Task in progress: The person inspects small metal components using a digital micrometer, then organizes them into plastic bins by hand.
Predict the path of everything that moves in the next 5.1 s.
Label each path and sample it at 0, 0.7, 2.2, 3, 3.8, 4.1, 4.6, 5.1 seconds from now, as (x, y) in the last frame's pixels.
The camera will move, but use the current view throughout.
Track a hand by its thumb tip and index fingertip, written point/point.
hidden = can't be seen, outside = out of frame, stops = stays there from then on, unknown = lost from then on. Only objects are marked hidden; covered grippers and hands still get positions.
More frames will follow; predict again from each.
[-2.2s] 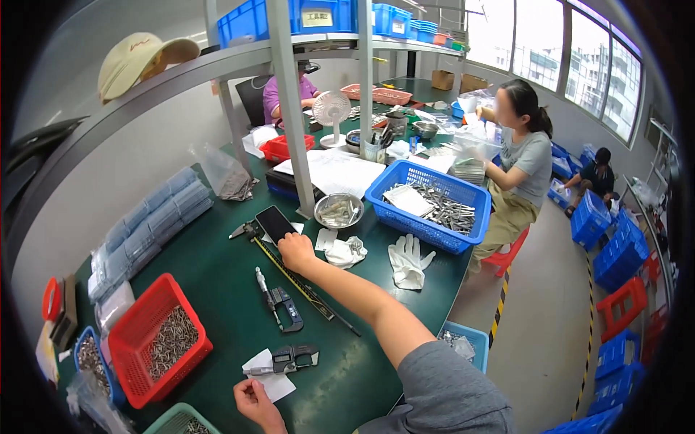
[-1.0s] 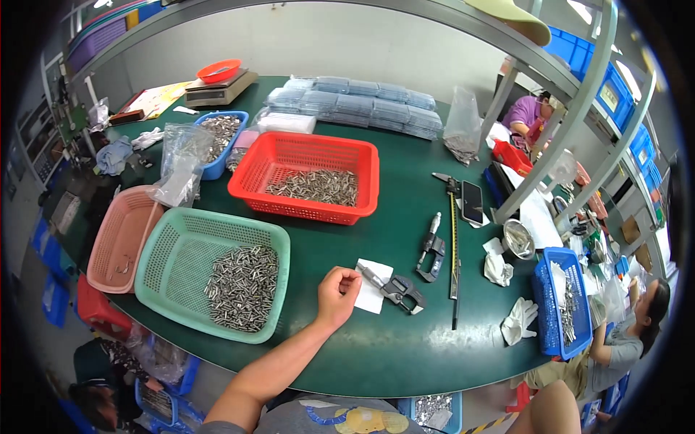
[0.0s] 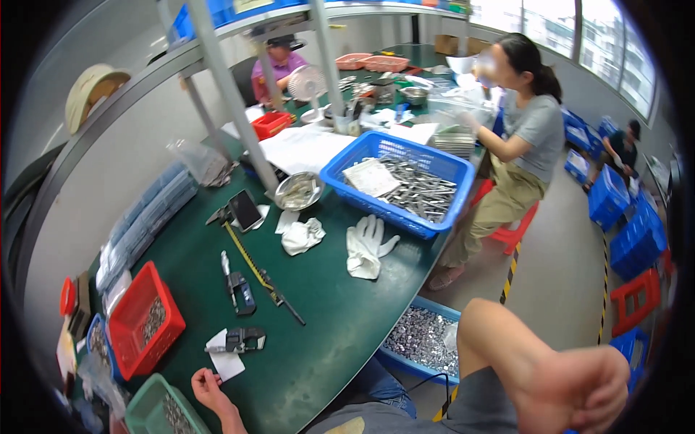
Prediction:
dark grey digital micrometer: (239, 341) (241, 332) (302, 248) (320, 235) stops
left hand: (206, 372)/(205, 371) (220, 352)/(220, 350) (273, 258)/(281, 258) (296, 257)/(299, 256) (298, 259)/(302, 258) (295, 259)/(299, 257) (297, 259)/(303, 261) (297, 259)/(303, 262)

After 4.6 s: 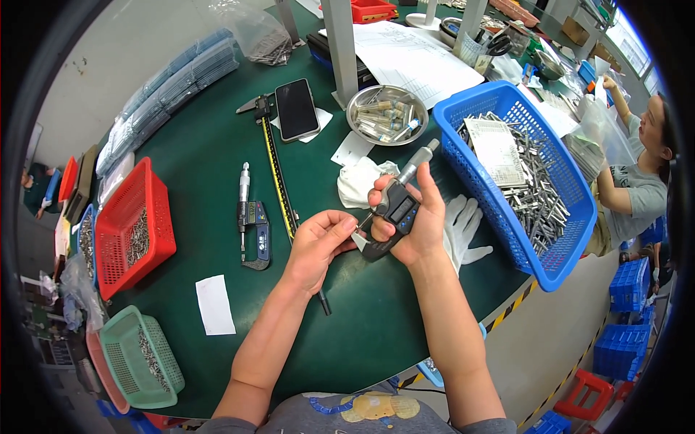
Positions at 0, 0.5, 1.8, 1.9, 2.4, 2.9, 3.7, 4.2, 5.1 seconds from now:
dark grey digital micrometer: (396, 206) (398, 205) (394, 212) (393, 212) (393, 211) (391, 210) (392, 217) (372, 227) (366, 232)
small metal pin: (358, 228) (359, 227) (350, 229) (349, 229) (353, 230) (354, 228) (340, 221) (333, 255) (328, 257)
left hand: (350, 220)/(355, 223) (349, 220)/(355, 223) (344, 234)/(343, 220) (344, 234)/(344, 221) (346, 234)/(347, 221) (347, 232)/(348, 219) (331, 223)/(333, 216) (327, 255)/(328, 250) (325, 261)/(326, 252)
right hand: (430, 165)/(382, 184) (428, 168)/(382, 184) (363, 231)/(366, 208) (363, 232)/(366, 209) (363, 233)/(365, 205) (363, 231)/(364, 205) (408, 191)/(376, 198) (392, 184)/(352, 210) (392, 183)/(348, 216)

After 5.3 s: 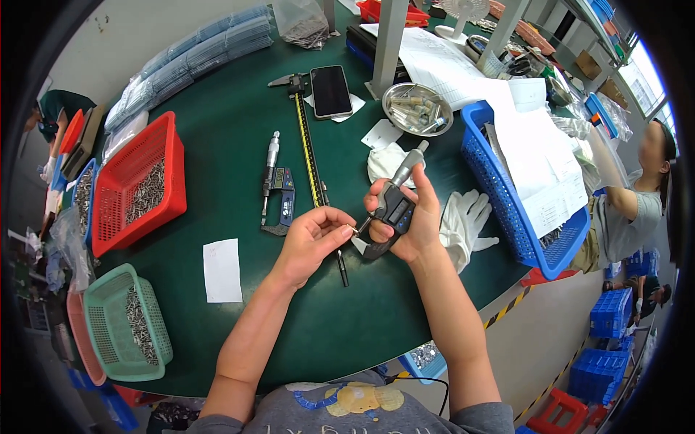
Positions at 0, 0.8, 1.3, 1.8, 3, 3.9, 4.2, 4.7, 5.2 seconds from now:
dark grey digital micrometer: (393, 207) (394, 206) (391, 207) (392, 209) (468, 182) (447, 180) (440, 177) (350, 228) (352, 233)
small metal pin: hidden hidden hidden hidden hidden hidden hidden (306, 239) (314, 253)
left hand: (350, 229)/(350, 223) (352, 230)/(354, 223) (351, 232)/(351, 228) (352, 235)/(353, 228) (400, 176)/(401, 168) (369, 182)/(371, 177) (353, 192)/(354, 187) (293, 230)/(300, 218) (309, 251)/(314, 247)
right hand: (423, 166)/(379, 189) (420, 166)/(377, 190) (415, 168)/(371, 187) (415, 167)/(373, 192) (505, 175)/(467, 156) (480, 165)/(441, 154) (477, 160)/(429, 150) (385, 192)/(330, 204) (380, 199)/(334, 214)

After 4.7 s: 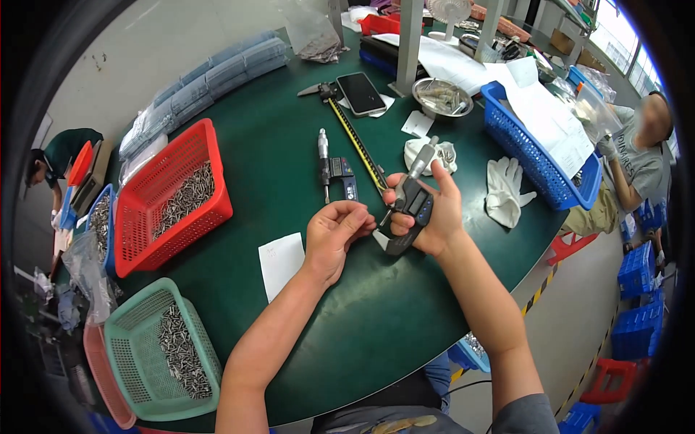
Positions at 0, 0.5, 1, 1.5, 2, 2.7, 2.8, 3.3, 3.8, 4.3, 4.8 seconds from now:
small metal pin: (371, 220) (382, 233) (382, 237) (375, 233) stops
left hand: (359, 212)/(361, 202) (377, 231)/(381, 227) (378, 237)/(381, 234) (373, 236)/(372, 227) (373, 232)/(371, 227) (372, 235)/(371, 228) (372, 236)/(372, 228) (374, 230)/(373, 232) (374, 234)/(377, 231) (373, 231)/(373, 235) (376, 236)/(376, 233)
right hand: (437, 163)/(393, 180) (433, 171)/(398, 188) (436, 167)/(394, 195) stops

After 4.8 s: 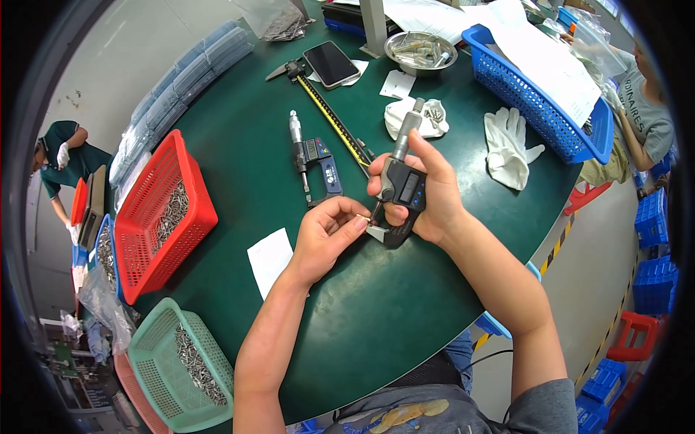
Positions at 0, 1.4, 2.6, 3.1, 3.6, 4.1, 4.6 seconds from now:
dark grey digital micrometer: (402, 184) (364, 184) (273, 264) (264, 258) (260, 263) stops
creased white printed paper sheet: (545, 60) (545, 60) (545, 60) (545, 60) (531, 57) (537, 42) (427, 226)
left hand: (363, 220)/(365, 215) (303, 252)/(311, 253) (354, 353)/(329, 327) (330, 378)/(318, 356) (307, 370)/(296, 349) (294, 354)/(289, 343) (345, 293)/(378, 254)
right hand: (418, 132)/(377, 170) (350, 207)/(337, 192) (280, 252)/(291, 229) (278, 255)/(287, 234) (573, 98)/(586, 94) (582, 59)/(581, 58) (513, 320)/(502, 253)

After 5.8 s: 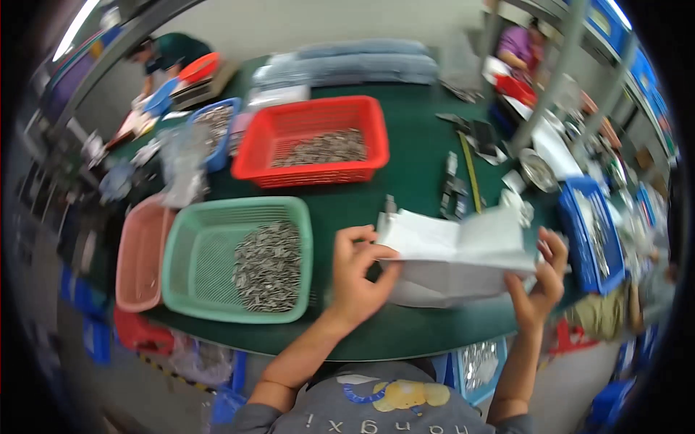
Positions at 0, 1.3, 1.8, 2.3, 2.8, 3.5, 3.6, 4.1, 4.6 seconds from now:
creased white printed paper sheet: (456, 258) (405, 265) (482, 273) (496, 307) (498, 289) (593, 218) (583, 216) (541, 205) (502, 214)
clear plastic zip bag: (184, 161) (184, 161) (185, 150) hidden hidden (501, 198) (499, 201) (495, 219) (496, 218)
left hand: (392, 267)/(390, 254) (397, 266)/(396, 245) (231, 149)/(210, 135) (244, 97)/(220, 89) unknown
right hand: (507, 278)/(521, 269) (448, 258)/(446, 235) (504, 278)/(507, 271) (516, 320)/(518, 312) (514, 307)/(517, 302) (625, 266)/(635, 259) (613, 258)/(623, 252) (580, 224)/(588, 212) (534, 208)/(531, 211)

